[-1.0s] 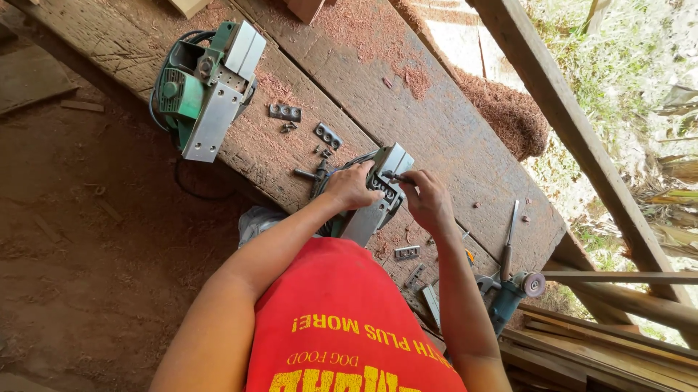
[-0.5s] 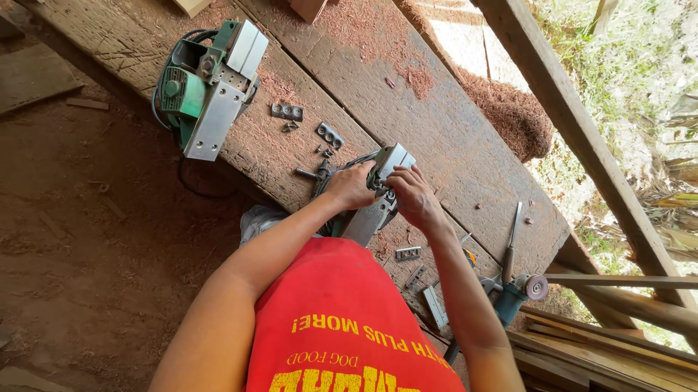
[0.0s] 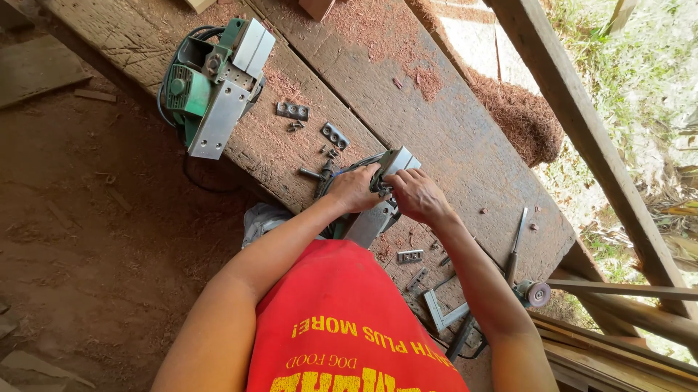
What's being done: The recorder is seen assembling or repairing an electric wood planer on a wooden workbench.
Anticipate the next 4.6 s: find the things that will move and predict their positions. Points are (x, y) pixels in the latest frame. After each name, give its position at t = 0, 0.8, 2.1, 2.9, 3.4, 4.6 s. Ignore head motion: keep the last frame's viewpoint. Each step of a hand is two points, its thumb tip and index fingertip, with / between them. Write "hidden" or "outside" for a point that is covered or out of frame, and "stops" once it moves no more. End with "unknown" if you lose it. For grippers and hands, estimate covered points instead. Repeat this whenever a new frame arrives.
right hand: (395, 190)/(387, 180) (375, 187)/(389, 185) (407, 201)/(398, 192) (391, 196)/(394, 187) (388, 186)/(400, 194) (413, 203)/(405, 196)

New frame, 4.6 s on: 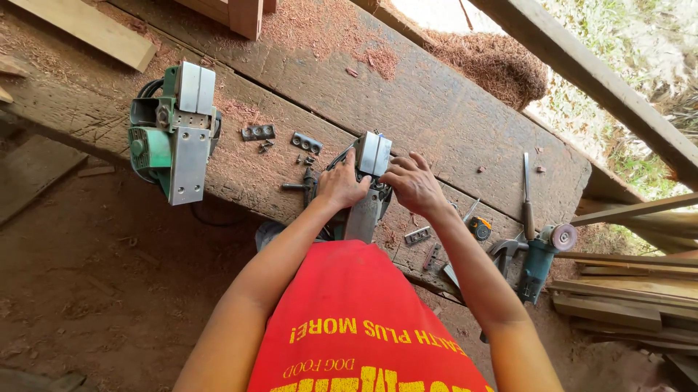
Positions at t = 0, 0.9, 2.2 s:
right hand: (393, 182)/(383, 178) (379, 197)/(377, 177) (400, 184)/(405, 170)

